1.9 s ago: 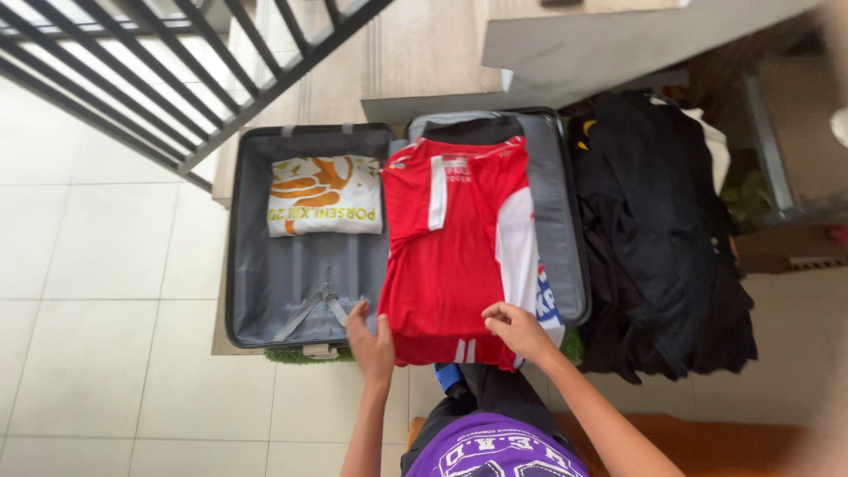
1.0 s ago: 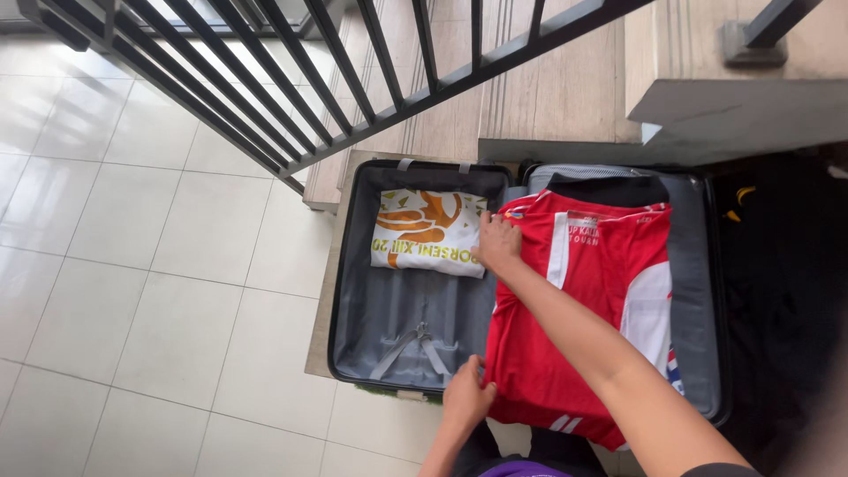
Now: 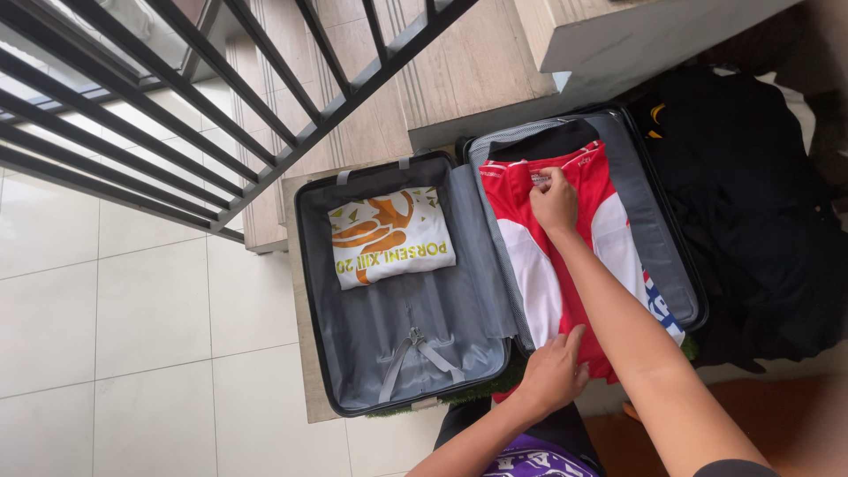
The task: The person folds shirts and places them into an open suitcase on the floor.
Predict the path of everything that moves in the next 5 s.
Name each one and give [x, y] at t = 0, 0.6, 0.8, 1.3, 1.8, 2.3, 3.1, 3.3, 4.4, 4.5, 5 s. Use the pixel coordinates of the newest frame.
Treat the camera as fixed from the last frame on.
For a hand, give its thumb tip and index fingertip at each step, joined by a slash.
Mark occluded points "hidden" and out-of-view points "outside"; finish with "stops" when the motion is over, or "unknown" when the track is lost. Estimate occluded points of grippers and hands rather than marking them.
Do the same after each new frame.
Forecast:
red and white sports jersey: [570, 258] [575, 244] [580, 247] [582, 246] [583, 248] [560, 245] [576, 254] [574, 251] [559, 246] [557, 243] [552, 256]
left hand: [584, 365]/[579, 326] [531, 393]/[529, 372] [538, 409]/[529, 375] [589, 429]/[582, 420] [555, 428]/[549, 420] [545, 406]/[543, 395] [580, 325]/[580, 316] [599, 335]/[597, 308] [564, 374]/[542, 367] [575, 379]/[559, 374] [590, 420]/[582, 412]
right hand: [537, 186]/[543, 173] [596, 358]/[591, 352] [564, 380]/[574, 375] [560, 382]/[568, 370] [555, 374]/[563, 366] [588, 386]/[586, 381] [583, 368]/[584, 368] [590, 363]/[585, 361] [645, 365]/[648, 357] [638, 376]/[640, 366] [636, 402]/[633, 400]

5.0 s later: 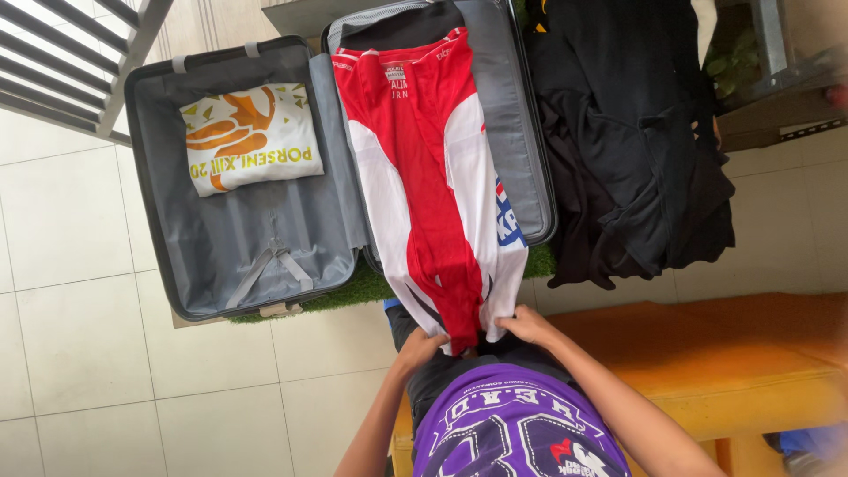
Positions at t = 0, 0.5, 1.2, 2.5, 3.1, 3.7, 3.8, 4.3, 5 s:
red and white sports jersey: [429, 179] [427, 175] [416, 149] [413, 148] [415, 143] [419, 146] [416, 145] [420, 146] [422, 149]
left hand: [446, 337]/[446, 331] [406, 277]/[417, 273] [398, 214]/[389, 169] [371, 138]/[368, 144] [382, 163]/[372, 148] [376, 151]/[375, 155] [375, 147]/[374, 152] [372, 142]/[374, 154] [368, 155]/[359, 165]
right hand: [497, 322]/[500, 321] [513, 252]/[494, 259] [490, 202]/[487, 168] [446, 136]/[443, 126] [472, 135]/[471, 122] [488, 151]/[491, 147] [491, 148]/[495, 146] [465, 98]/[472, 103] [488, 125]/[504, 112]

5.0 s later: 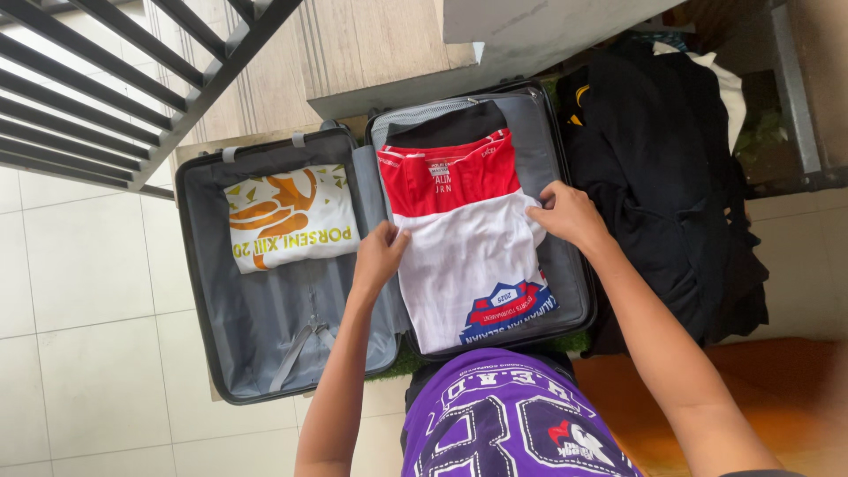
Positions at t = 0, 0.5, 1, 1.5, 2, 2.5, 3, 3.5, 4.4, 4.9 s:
left hand: [409, 234]/[396, 240] [405, 230]/[399, 234] [407, 233]/[374, 218] [428, 233]/[406, 208] stops
right hand: [531, 207]/[545, 193] [524, 200]/[530, 194] [523, 194]/[536, 193] [447, 257]/[449, 221] [502, 225]/[512, 187] [523, 219]/[534, 207] [530, 199]/[532, 194] [493, 223]/[505, 186] [493, 266]/[500, 229] [493, 267]/[502, 232]

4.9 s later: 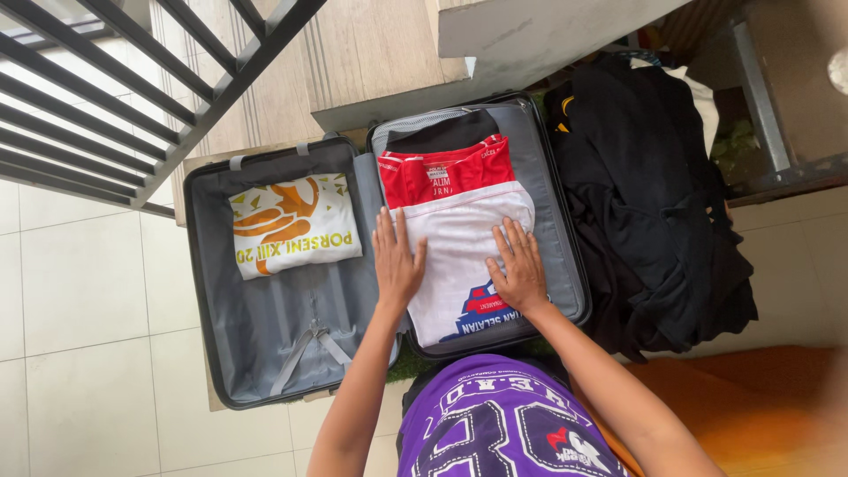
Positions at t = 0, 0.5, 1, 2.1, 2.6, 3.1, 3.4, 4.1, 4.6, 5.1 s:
red and white sports jersey: [460, 228] [457, 226] [458, 228] [457, 185] [452, 170] [452, 181] [451, 187] [473, 236] stops
left hand: [423, 237]/[397, 208] [427, 351]/[426, 317] [427, 345]/[428, 337] [384, 140]/[377, 137] [396, 202]/[377, 205] [408, 217]/[404, 221] [397, 227]/[404, 230] [419, 262]/[416, 264] [417, 235]/[413, 239] [408, 232]/[407, 238]
right hand: [489, 260]/[497, 226] [530, 324]/[532, 280] [535, 318]/[533, 307] [510, 130]/[513, 131] [532, 174]/[543, 174] [509, 193]/[507, 192] [511, 204]/[509, 206] [530, 262]/[524, 249] [528, 239]/[528, 235] [521, 232]/[522, 233]

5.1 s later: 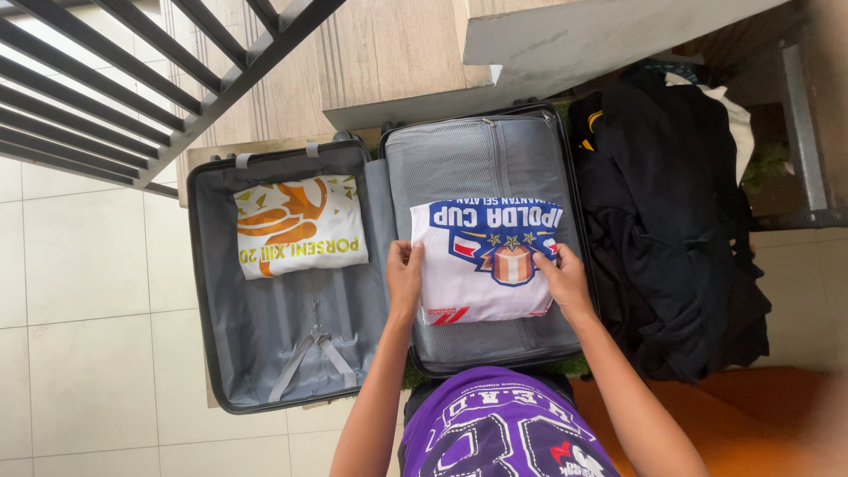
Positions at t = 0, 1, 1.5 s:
left hand: [419, 247]/[417, 252] [447, 265]/[425, 236] [444, 264]/[421, 235]
right hand: [536, 255]/[537, 254] [438, 285]/[438, 246] [536, 245]/[564, 222]

